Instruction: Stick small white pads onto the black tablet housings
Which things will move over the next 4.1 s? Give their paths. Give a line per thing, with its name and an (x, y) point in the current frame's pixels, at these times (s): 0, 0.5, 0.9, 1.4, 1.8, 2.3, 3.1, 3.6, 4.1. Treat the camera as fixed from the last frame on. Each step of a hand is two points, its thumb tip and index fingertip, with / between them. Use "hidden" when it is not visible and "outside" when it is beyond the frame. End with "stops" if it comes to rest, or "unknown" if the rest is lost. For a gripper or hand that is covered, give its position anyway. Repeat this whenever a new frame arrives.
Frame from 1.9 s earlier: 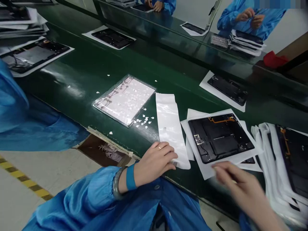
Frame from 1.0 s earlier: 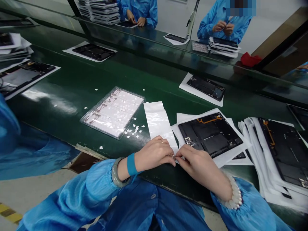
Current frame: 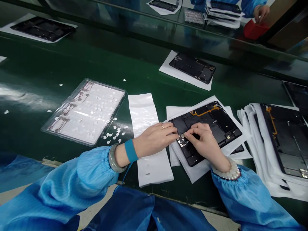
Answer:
left hand: (174, 137)/(177, 137) (173, 138)/(176, 137) (175, 139)/(182, 136) (176, 141)/(181, 137) (179, 141)/(180, 136) (179, 141)/(182, 137) (180, 145)/(187, 134) (58, 118)/(59, 117) (57, 119)/(60, 123)
right hand: (185, 133)/(185, 138) (185, 133)/(185, 137) (185, 133)/(185, 137) (200, 128)/(199, 129) (194, 130)/(194, 132) (194, 130)/(194, 133) (194, 132)/(194, 134) unknown

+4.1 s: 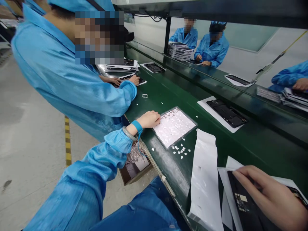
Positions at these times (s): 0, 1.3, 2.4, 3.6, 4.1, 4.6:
left hand: (160, 121)/(158, 123) (171, 128)/(171, 130) (179, 139)/(179, 141) outside outside outside

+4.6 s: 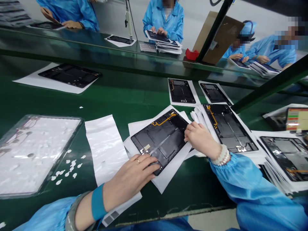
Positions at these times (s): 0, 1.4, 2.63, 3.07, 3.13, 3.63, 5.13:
black tablet housing on white sheet: (162, 139) (132, 67) (53, 81) stops
black tablet housing on white sheet: (182, 91) (182, 91) hidden hidden hidden (172, 136) (174, 134)
right hand: (185, 137)/(187, 138) (177, 64)/(176, 70) unknown

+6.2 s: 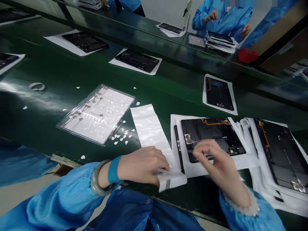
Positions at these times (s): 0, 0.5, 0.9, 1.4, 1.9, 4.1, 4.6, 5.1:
white backing sheet strip: (155, 142) (156, 154) (156, 154) (156, 154) (156, 154) (156, 154) (155, 143) (151, 136)
black tablet housing on white sheet: (219, 94) (219, 94) (219, 94) (219, 94) (219, 94) (209, 90) (210, 141) (211, 139)
small pale adhesive pad: (194, 153) (190, 135) (189, 135) (190, 135) (191, 135) (191, 135) hidden hidden
left hand: (161, 181)/(169, 171) (183, 141)/(185, 140) (182, 141)/(185, 139) (185, 143)/(189, 136) (186, 142)/(189, 136) (178, 157)/(179, 153) (163, 187)/(171, 185) (170, 165)/(170, 157)
right hand: (194, 151)/(194, 155) (192, 132)/(192, 137) (192, 132)/(192, 137) (192, 133)/(191, 137) (201, 131)/(198, 132) (231, 91)/(226, 91) (227, 166)/(223, 157) (174, 163)/(170, 154)

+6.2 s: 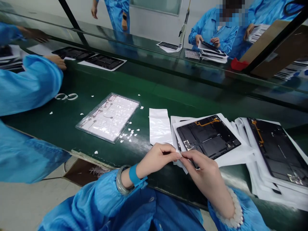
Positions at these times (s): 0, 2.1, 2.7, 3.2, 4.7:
small pale adhesive pad: hidden hidden (191, 152) (194, 139) (189, 142)
left hand: (182, 155)/(179, 162) (85, 169)/(87, 168) (187, 157)/(184, 166) (186, 143)/(187, 142) (184, 145)/(188, 142)

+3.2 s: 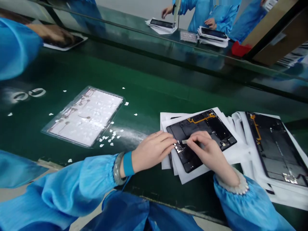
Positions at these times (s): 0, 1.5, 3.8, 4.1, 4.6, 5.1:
left hand: (174, 148)/(177, 145) (174, 147)/(179, 143) (82, 117)/(84, 121) (78, 115)/(90, 118) (84, 126)/(91, 125) (74, 122)/(84, 110)
right hand: (186, 142)/(187, 148) (196, 132)/(194, 131) unknown

